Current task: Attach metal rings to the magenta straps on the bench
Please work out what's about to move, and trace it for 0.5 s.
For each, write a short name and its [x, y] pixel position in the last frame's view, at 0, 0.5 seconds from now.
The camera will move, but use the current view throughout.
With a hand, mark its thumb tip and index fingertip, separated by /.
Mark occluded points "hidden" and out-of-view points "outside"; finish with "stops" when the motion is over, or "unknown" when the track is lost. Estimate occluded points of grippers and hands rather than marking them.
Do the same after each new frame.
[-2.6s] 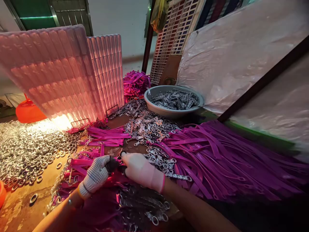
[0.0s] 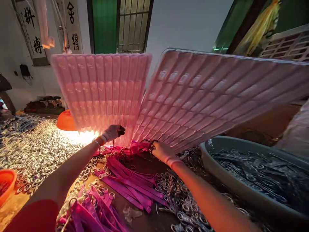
translucent ribbed plastic tray: [208, 97] [204, 130]
left hand: [126, 131]/[126, 131] [123, 119]/[123, 128]
right hand: [151, 146]/[153, 145] [157, 152]/[157, 152]

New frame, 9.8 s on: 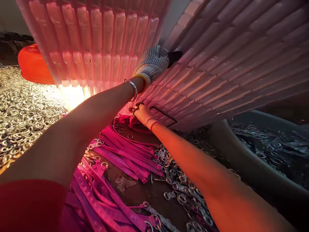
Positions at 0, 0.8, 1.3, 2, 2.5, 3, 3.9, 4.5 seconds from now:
translucent ribbed plastic tray: [227, 68] [224, 53] [206, 64] [203, 56] [199, 53] [200, 58] [212, 44] [213, 37]
black wire stand: [162, 118] [168, 122] [167, 125] [163, 121] [159, 118] stops
right hand: [130, 109]/[133, 107] [160, 132]/[161, 131] [152, 136]/[153, 137] [148, 130]/[148, 131] [141, 127]/[144, 125] [140, 126]/[143, 124] [142, 127]/[144, 125] [143, 129]/[145, 126]

